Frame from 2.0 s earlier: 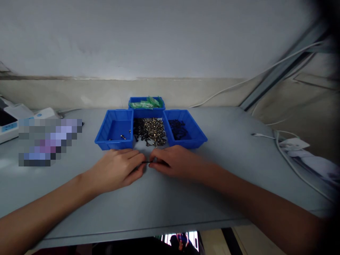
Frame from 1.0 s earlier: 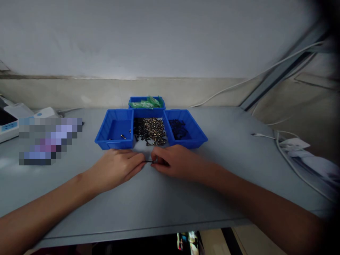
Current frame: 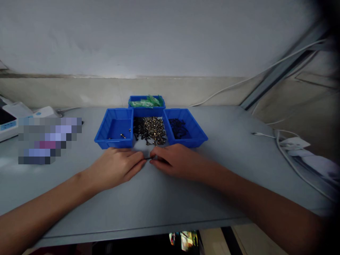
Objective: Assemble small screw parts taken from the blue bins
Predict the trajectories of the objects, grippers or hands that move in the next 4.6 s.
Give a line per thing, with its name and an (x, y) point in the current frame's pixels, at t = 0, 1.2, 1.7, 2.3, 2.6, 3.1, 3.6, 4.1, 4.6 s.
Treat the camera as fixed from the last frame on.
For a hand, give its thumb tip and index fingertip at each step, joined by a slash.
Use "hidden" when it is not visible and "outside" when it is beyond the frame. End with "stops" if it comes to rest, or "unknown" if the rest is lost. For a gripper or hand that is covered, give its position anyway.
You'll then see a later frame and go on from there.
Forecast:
left hand: (144, 163)/(138, 165) (144, 163)/(137, 165) (144, 163)/(138, 165) (145, 165)/(143, 163) (145, 166)/(144, 163) (144, 166)/(143, 165) (144, 167)/(143, 165) (146, 168)/(148, 164) (141, 166)/(138, 167)

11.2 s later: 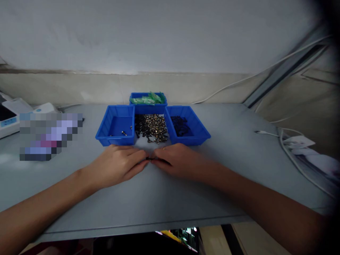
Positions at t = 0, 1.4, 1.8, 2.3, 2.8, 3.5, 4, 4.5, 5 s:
left hand: (146, 163)/(144, 161) (147, 162)/(148, 161) (145, 162)/(144, 161) (145, 159)/(144, 159) (146, 162)/(143, 162) (145, 163)/(143, 165) (145, 164)/(146, 166) (141, 157)/(140, 157) (137, 158)/(134, 160)
right hand: (154, 162)/(156, 164) (153, 160)/(153, 164) (153, 161)/(155, 162) (156, 159)/(154, 160) (155, 161)/(155, 162) (157, 163)/(153, 161) (156, 164)/(158, 167) (177, 130)/(174, 127) (160, 154)/(152, 152)

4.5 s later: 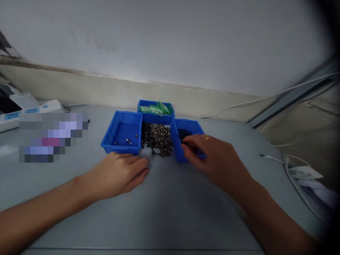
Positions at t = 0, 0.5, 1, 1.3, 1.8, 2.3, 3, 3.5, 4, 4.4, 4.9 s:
small black screw assembly: hidden hidden hidden hidden hidden (146, 166) (148, 165) (149, 166) (152, 170) stops
left hand: (144, 173)/(143, 172) (140, 172)/(135, 173) (141, 170)/(138, 169) (142, 170)/(138, 168) (143, 169)/(140, 167) (144, 170)/(138, 168) (146, 169)/(141, 171) (145, 171)/(144, 170) (149, 179)/(148, 179) (149, 178)/(148, 178) (146, 172)/(140, 173)
right hand: (185, 149)/(181, 144) (164, 170)/(155, 166) (155, 164)/(152, 151) (156, 161)/(155, 161) (154, 158)/(155, 155) (155, 166)/(152, 165) (153, 169)/(151, 168) (153, 168)/(148, 164) (153, 172)/(153, 172) (156, 172)/(156, 172) (157, 171)/(157, 172)

